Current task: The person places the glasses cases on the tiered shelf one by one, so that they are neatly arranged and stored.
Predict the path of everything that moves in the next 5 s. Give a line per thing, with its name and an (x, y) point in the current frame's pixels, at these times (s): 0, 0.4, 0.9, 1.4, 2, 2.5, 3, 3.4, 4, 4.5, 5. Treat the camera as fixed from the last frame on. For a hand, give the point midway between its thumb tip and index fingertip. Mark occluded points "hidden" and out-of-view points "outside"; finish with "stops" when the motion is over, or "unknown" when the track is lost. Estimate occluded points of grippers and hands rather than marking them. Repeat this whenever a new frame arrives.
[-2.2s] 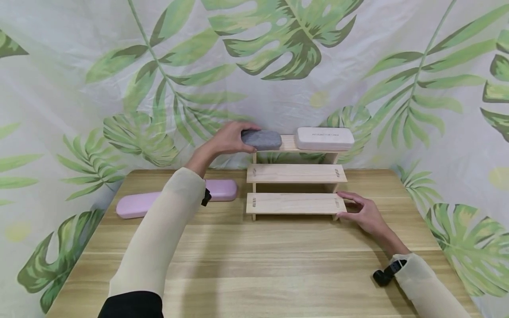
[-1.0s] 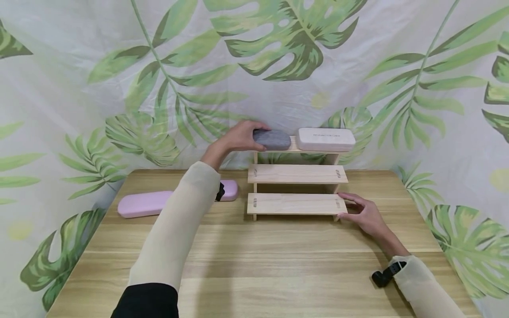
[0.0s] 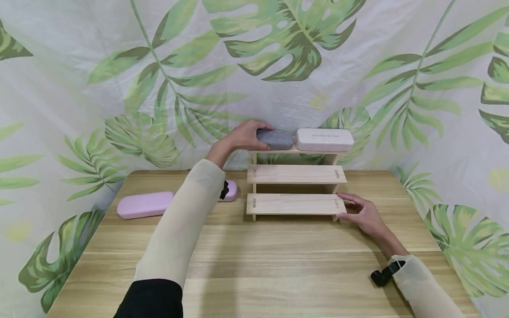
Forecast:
pink glasses case: (231, 190) (231, 190) (231, 190) (231, 190) (231, 190) (231, 190) (231, 190) (231, 190) (231, 190) (231, 190) (212, 192)
left hand: (263, 139) (263, 139) (262, 138) (254, 135) (230, 135) (203, 140) (189, 154) (187, 168) (194, 180) (194, 184) (199, 188)

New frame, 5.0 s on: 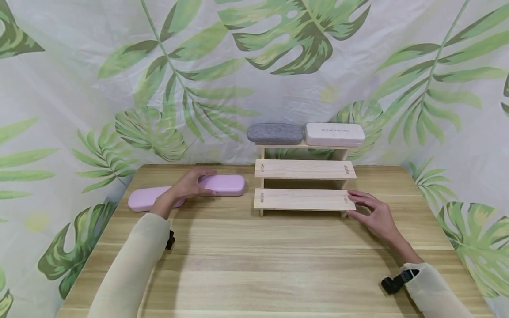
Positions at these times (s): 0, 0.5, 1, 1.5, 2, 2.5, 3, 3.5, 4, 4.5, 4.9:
pink glasses case: (220, 185) (221, 185) (222, 185) (221, 185) (221, 184) (220, 184) (217, 184) (221, 184) (225, 184) (233, 184) (239, 185)
left hand: (207, 182) (211, 184) (214, 184) (214, 185) (213, 185) (211, 184) (209, 184) (210, 184) (215, 185) (222, 184) (229, 186)

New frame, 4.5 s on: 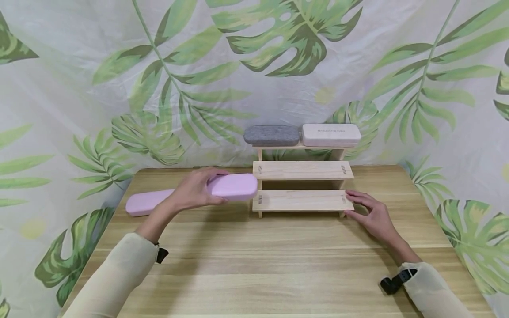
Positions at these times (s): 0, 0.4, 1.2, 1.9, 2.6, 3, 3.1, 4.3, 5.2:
pink glasses case: (230, 186) (237, 187) (261, 183) (277, 180) (291, 177) (299, 173) (301, 173) (318, 170) (329, 170)
left hand: (220, 187) (226, 188) (248, 184) (264, 180) (278, 178) (287, 175) (288, 174) (304, 170) (315, 170)

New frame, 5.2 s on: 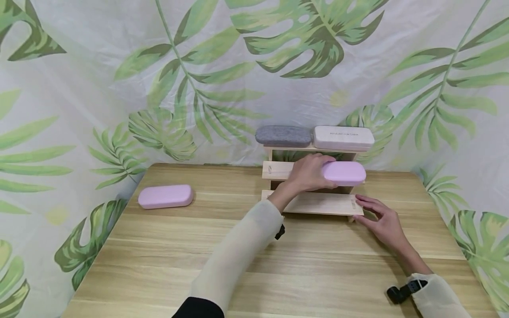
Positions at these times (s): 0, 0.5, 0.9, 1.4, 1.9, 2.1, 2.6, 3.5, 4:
pink glasses case: (340, 173) (342, 172) (345, 172) stops
left hand: (326, 172) (328, 171) (331, 171) (335, 170) (336, 170) (337, 170) (334, 170) (329, 170) (321, 171)

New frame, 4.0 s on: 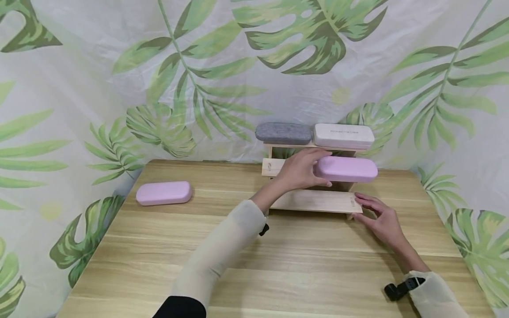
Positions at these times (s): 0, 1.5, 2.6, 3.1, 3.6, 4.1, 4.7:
left hand: (321, 169) (276, 178) (234, 179) (215, 175) (195, 173) (185, 177) (178, 181)

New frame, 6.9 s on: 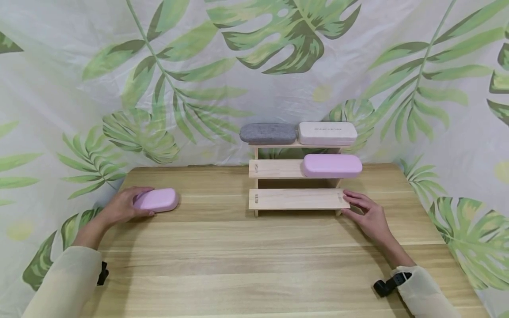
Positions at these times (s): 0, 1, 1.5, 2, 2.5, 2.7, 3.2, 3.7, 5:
pink glasses case: (152, 201) (153, 203) (161, 202) (172, 198) (186, 194) (191, 192) (199, 190) (207, 187) (228, 178)
left hand: (147, 200) (148, 202) (154, 200) (165, 198) (177, 194) (182, 192) (188, 190) (196, 187) (215, 178)

